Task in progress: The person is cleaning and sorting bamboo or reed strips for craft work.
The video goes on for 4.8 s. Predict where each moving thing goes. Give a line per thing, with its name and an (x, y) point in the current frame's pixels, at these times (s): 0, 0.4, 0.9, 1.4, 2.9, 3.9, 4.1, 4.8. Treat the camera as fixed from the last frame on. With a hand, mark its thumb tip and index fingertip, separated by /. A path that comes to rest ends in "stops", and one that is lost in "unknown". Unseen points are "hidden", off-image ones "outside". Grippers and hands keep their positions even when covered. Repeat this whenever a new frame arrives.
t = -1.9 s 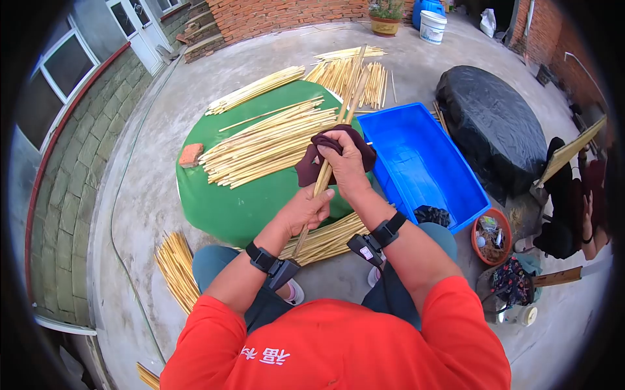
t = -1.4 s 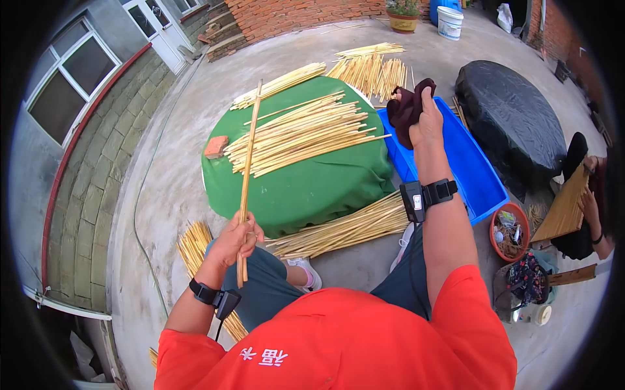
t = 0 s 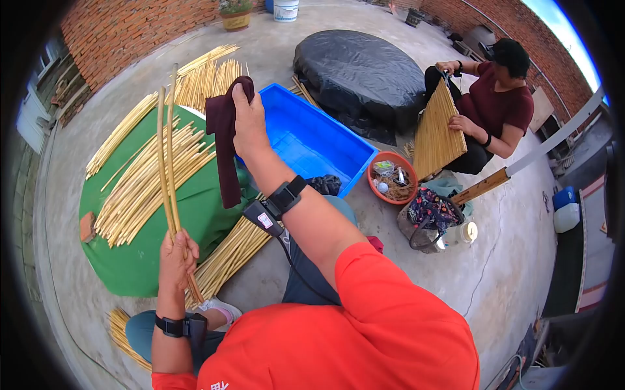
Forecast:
dark maroon cloth: (224, 132) (184, 178) (249, 131) (194, 186) (198, 214) (233, 127) (192, 167) (182, 216)
small bunch of reed strips: (169, 190) (193, 173) (206, 199) (180, 214) (177, 221) stops
small bunch of reed strips: hidden hidden hidden hidden (168, 189) (166, 250) (111, 236) (186, 180)
left hand: (183, 230)/(190, 236) (201, 217)/(213, 228) (191, 258)/(184, 264) (167, 251)/(158, 246) (145, 224)/(144, 223) (170, 345)/(177, 350) (137, 298)/(160, 307) (195, 251)/(203, 249)
right hand: (236, 84)/(234, 83) (175, 156)/(178, 145) (258, 83)/(263, 84) (181, 173)/(185, 162) (177, 212)/(191, 199) (252, 94)/(251, 96) (198, 134)/(190, 140) (172, 202)/(177, 192)

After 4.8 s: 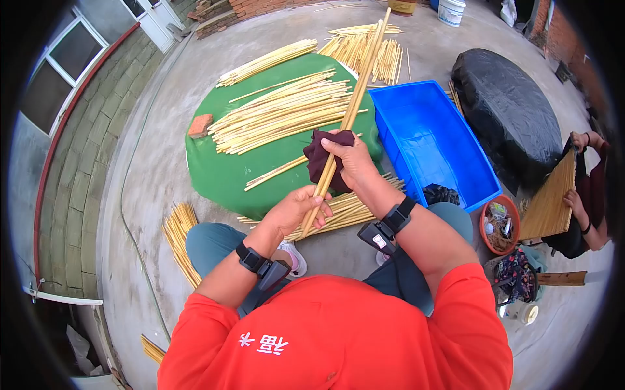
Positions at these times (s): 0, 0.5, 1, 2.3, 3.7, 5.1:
dark maroon cloth: (326, 156) (386, 110) (362, 128) (321, 182) (318, 168) (362, 104)
small bunch of reed strips: (346, 127) (323, 180) (281, 128) (298, 152) stops
small bunch of reed strips: hidden hidden hidden (296, 133) (291, 135) (235, 167)
left hand: (322, 193)/(328, 195) (245, 247)/(245, 256) (231, 175)/(226, 175) (260, 152)/(258, 140) (253, 147)/(254, 146) (228, 234)/(229, 237)
right hand: (324, 139)/(331, 133) (408, 86)/(410, 87) (368, 106)/(372, 102) (314, 203)/(314, 190) (302, 178)/(313, 162) (394, 85)/(371, 87)

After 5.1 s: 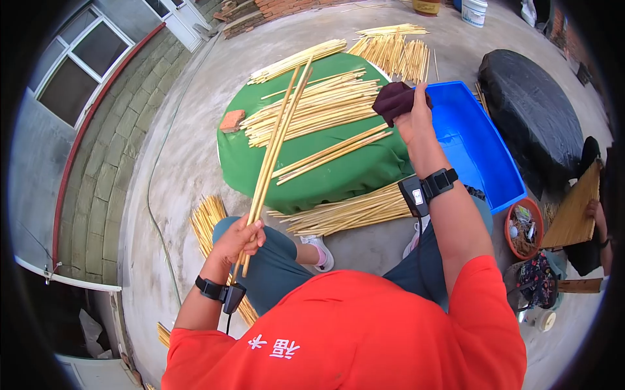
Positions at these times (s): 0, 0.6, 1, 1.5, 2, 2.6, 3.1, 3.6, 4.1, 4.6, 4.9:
dark maroon cloth: (394, 100) (381, 135) (412, 112) (346, 164) (360, 166) (382, 127) (352, 178) (348, 184) (344, 184) (345, 178) (346, 177)
small bunch of reed strips: (271, 156) (356, 151) (276, 158) (357, 146) (356, 153) (301, 118) (331, 144) (333, 140) (322, 144) stops
left hand: (261, 221)/(262, 224) (328, 209)/(330, 224) (253, 230)/(258, 237) (348, 193)/(345, 189) (338, 191)/(339, 198) (264, 170)/(256, 168) (294, 170)/(290, 164) (292, 174)/(288, 163) (288, 161)/(283, 150) (286, 145)/(285, 134) (283, 145)/(283, 139)
right hand: (423, 82)/(403, 84) (372, 101)/(375, 102) (428, 74)/(418, 76) (340, 144)/(344, 141) (361, 120)/(364, 120) (375, 111)/(377, 109) (338, 181)/(341, 173) (335, 190)/(339, 181) (335, 193)/(338, 181) (338, 190)/(340, 179) (337, 187)/(340, 176)

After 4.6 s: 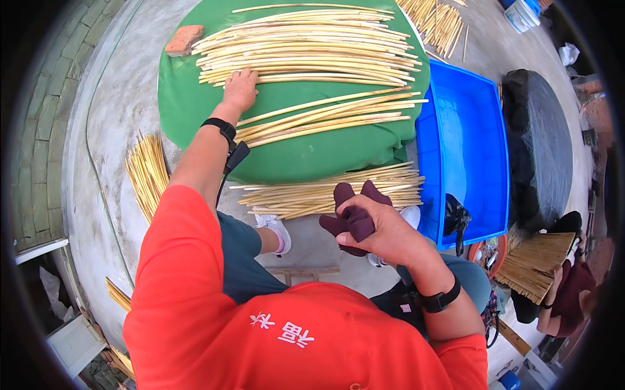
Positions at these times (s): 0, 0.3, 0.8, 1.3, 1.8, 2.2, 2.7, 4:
dark maroon cloth: (353, 216) (355, 214) (360, 195) (426, 156) (352, 241) (366, 199) (501, 140) (351, 237)
small bunch of reed strips: (317, 79) (309, 82) (343, 86) (390, 208) (336, 179) (397, 173) (313, 222) (317, 110)
left hand: (255, 90)/(257, 73) (250, 90)/(251, 80) (278, 112)/(267, 112) (294, 291)/(281, 299) (270, 256)/(256, 245) (345, 273)/(341, 264) (181, 308)/(181, 301) (268, 147)/(260, 118)
right hand: (340, 240)/(344, 211) (340, 232)/(344, 206) (377, 176)/(354, 171) (468, 136)/(464, 139) (377, 215)/(350, 208) (383, 189)/(389, 177) (533, 147)/(529, 146) (338, 248)/(342, 224)

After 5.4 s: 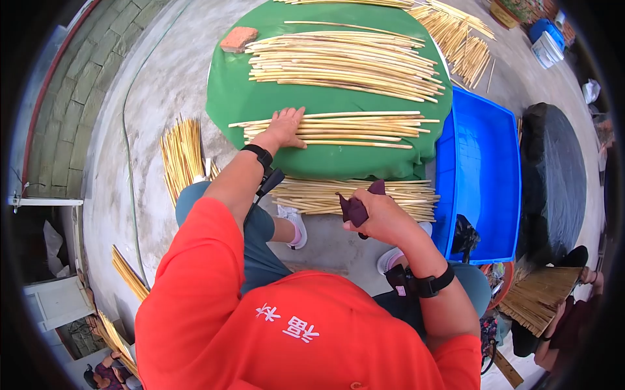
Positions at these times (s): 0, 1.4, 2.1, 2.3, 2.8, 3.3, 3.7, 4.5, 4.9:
dark maroon cloth: (358, 207) (372, 191) (376, 177) (383, 172) (453, 192) (411, 195) (427, 203) (440, 171) (380, 198)
small bunch of reed strips: hidden (349, 89) (348, 87) (391, 87) (426, 177) (421, 146) (445, 162) (351, 99) (340, 110)
left hand: (303, 143)/(302, 106) (306, 88)/(307, 77) (310, 96)/(304, 91) (356, 116)/(346, 119) (354, 233)/(345, 244) (346, 194)/(339, 181) (394, 226)/(393, 231) (278, 123)/(271, 117) (281, 119)/(277, 111)
right hand: (346, 224)/(356, 206) (354, 215)/(363, 196) (367, 164)/(373, 158) (388, 147)/(380, 146) (491, 136)/(481, 136) (425, 169)/(406, 162) (433, 173)/(427, 163) (426, 177)/(428, 166) (359, 215)/(365, 191)

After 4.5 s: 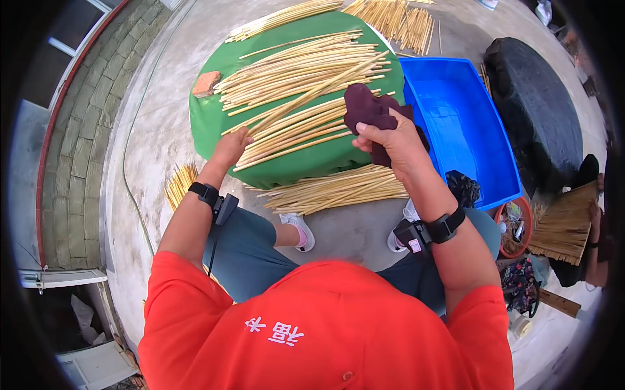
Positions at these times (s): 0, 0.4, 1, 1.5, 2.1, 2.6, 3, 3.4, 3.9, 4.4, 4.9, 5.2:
dark maroon cloth: (371, 115) (342, 163) (331, 165) (328, 163) (332, 159) (338, 135) (383, 137) (394, 120) (375, 166) (451, 119) (366, 150) (350, 146)
small bunch of reed strips: (303, 99) (304, 114) (307, 115) (307, 115) hidden hidden hidden hidden hidden hidden hidden hidden
small bunch of reed strips: hidden hidden hidden (306, 91) (307, 97) (340, 94) (368, 129) (276, 103) (373, 122) (262, 113) (287, 109) (298, 107)
left hand: (250, 137)/(244, 135) (257, 137)/(252, 132) (268, 120)/(267, 109) (271, 104)/(272, 93) (265, 112)/(264, 106) (317, 118)/(314, 127) (325, 186)/(319, 198) (267, 175)/(261, 174) (355, 175)/(362, 184) (197, 185)/(197, 185) (255, 134)/(249, 129) (264, 136)/(258, 126)
right hand: (359, 123)/(362, 116) (325, 180)/(329, 163) (320, 183)/(324, 163) (318, 178)/(324, 160) (318, 172)/(326, 154) (331, 119)/(333, 120) (391, 83)/(396, 83) (376, 85)/(369, 90) (362, 112)/(365, 109) (484, 71)/(481, 75) (359, 115)/(365, 111) (340, 126)/(345, 122)

